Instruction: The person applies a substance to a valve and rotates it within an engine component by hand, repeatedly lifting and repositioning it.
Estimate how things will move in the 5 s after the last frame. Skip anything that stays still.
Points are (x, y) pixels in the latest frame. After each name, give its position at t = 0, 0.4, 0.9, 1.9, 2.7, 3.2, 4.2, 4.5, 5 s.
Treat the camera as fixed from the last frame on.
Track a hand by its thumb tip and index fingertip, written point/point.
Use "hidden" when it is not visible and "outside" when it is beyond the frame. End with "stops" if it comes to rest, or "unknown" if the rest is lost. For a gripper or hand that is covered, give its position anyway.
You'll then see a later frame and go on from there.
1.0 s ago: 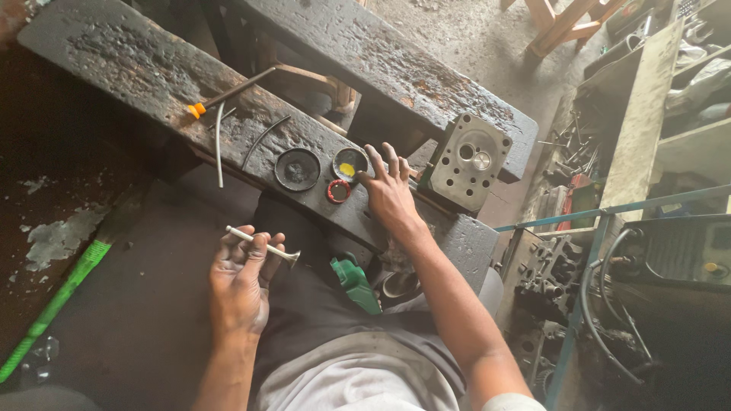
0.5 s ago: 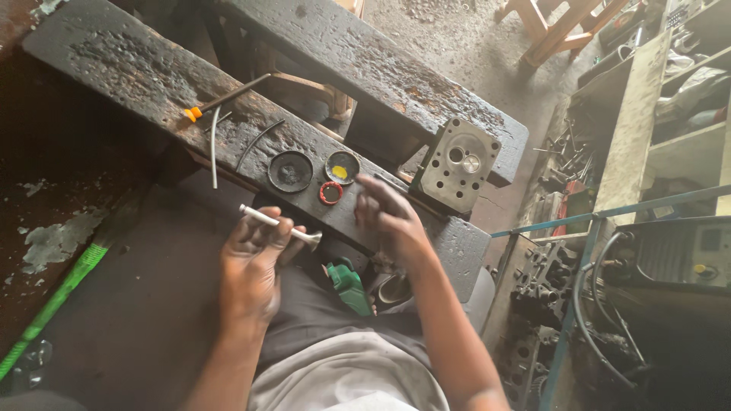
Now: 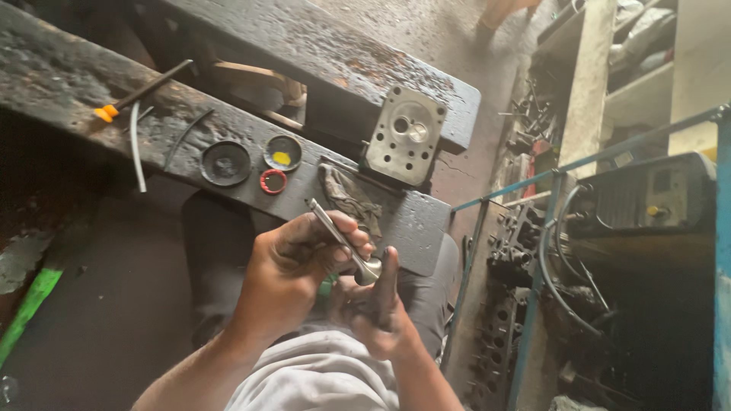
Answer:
silver engine valve: (346, 243) (381, 269) (382, 271) (386, 276) (386, 275) (392, 271) (381, 259) stops
left hand: (346, 251)/(352, 231) (383, 273)/(388, 264) (384, 273)/(396, 271) (384, 273)/(391, 269) (389, 276)/(391, 265) (395, 280)/(395, 264) (391, 266)/(386, 259) stops
right hand: (355, 319)/(397, 247) (372, 325)/(424, 273) (386, 320)/(410, 264) (378, 289)/(425, 281) (381, 297)/(385, 288) (383, 289)/(399, 267) (383, 290)/(406, 258) (381, 293)/(376, 282) (382, 286)/(398, 257)

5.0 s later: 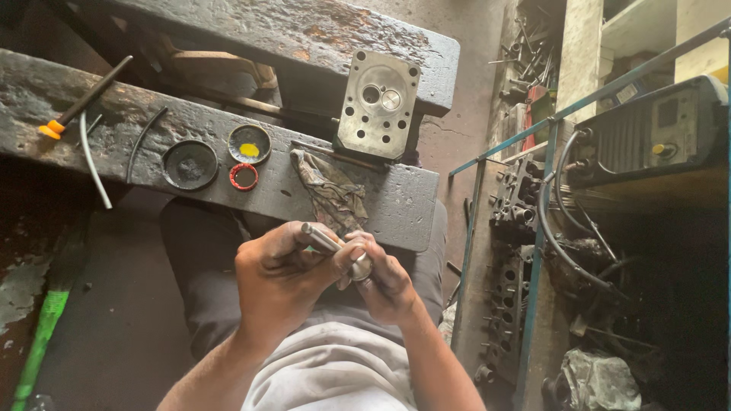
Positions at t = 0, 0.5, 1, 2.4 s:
silver engine valve: (338, 249) (273, 238) (230, 255) (231, 243)
left hand: (350, 254)/(342, 253) (291, 234)/(278, 233) (237, 253)/(231, 247) (234, 243)/(233, 240)
right hand: (356, 275)/(364, 244) (376, 223)/(383, 174) (362, 215)/(375, 167) (275, 204)/(237, 172)

